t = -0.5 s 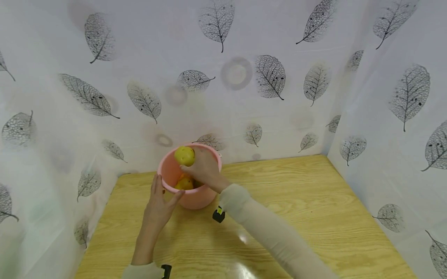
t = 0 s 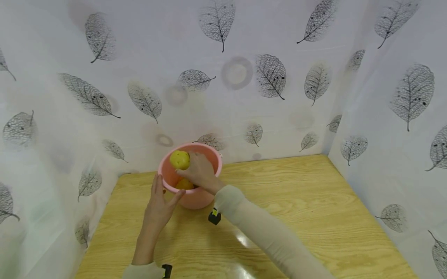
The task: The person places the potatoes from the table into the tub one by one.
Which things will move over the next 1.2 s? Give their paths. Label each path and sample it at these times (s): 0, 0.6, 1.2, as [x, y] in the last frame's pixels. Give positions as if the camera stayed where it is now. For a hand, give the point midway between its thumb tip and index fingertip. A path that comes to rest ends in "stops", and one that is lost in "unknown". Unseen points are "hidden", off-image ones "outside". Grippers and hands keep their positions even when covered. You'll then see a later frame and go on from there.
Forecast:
yellow potato: [180, 160] [179, 162] [182, 169]

